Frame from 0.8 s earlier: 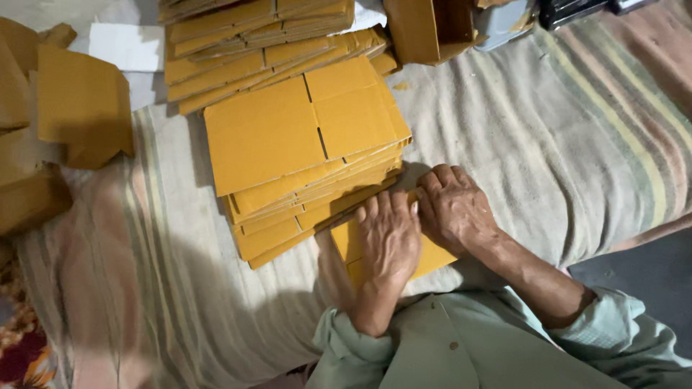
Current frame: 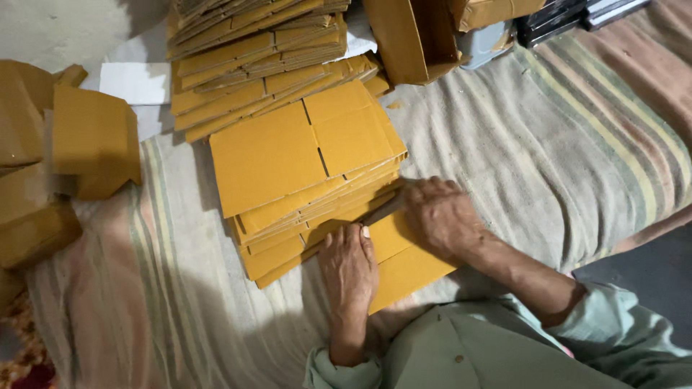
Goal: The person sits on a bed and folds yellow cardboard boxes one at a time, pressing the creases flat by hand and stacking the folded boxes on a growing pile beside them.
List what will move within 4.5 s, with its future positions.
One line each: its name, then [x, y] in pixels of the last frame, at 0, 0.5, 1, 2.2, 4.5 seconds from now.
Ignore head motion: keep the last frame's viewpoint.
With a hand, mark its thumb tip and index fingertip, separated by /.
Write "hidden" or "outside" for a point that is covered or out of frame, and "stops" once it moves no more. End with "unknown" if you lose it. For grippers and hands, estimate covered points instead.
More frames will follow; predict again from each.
left hand: [365, 233]/[359, 232] [363, 234]/[358, 229] [418, 300]/[382, 235] [388, 251]/[356, 224] [313, 254]/[306, 242]
right hand: [410, 218]/[412, 201] [382, 236]/[385, 223] [414, 280]/[395, 227] [394, 252]/[396, 207] [314, 334]/[291, 313]

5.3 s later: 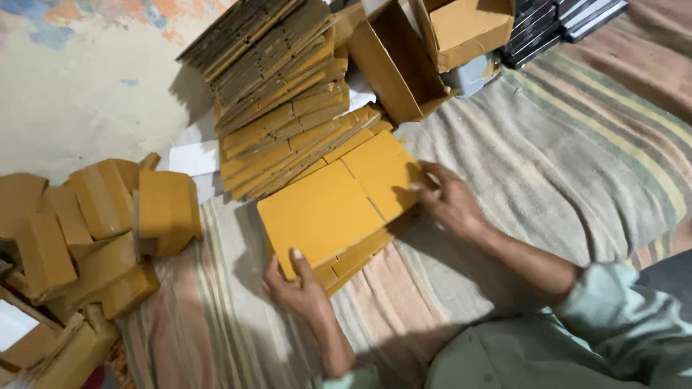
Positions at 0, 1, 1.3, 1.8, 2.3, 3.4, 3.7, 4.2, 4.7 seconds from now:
yellow cardboard box: [344, 203] [427, 261] [425, 263] [423, 265] [429, 265] [430, 252] [442, 246] [432, 241] [432, 239]
left hand: [298, 258]/[282, 257] [344, 329]/[358, 316] [349, 313]/[352, 292] [382, 281]/[346, 252] [353, 314]/[372, 264] [385, 268]/[371, 239] [379, 267]/[370, 240] [407, 250]/[385, 222] [408, 248]/[386, 220]
right hand: [418, 189]/[424, 165] [502, 224]/[481, 187] [501, 234]/[477, 193] [456, 242]/[449, 202] [508, 249]/[453, 220] [443, 249]/[456, 183] [398, 283]/[388, 233] [421, 250]/[417, 202] [419, 250]/[410, 207]

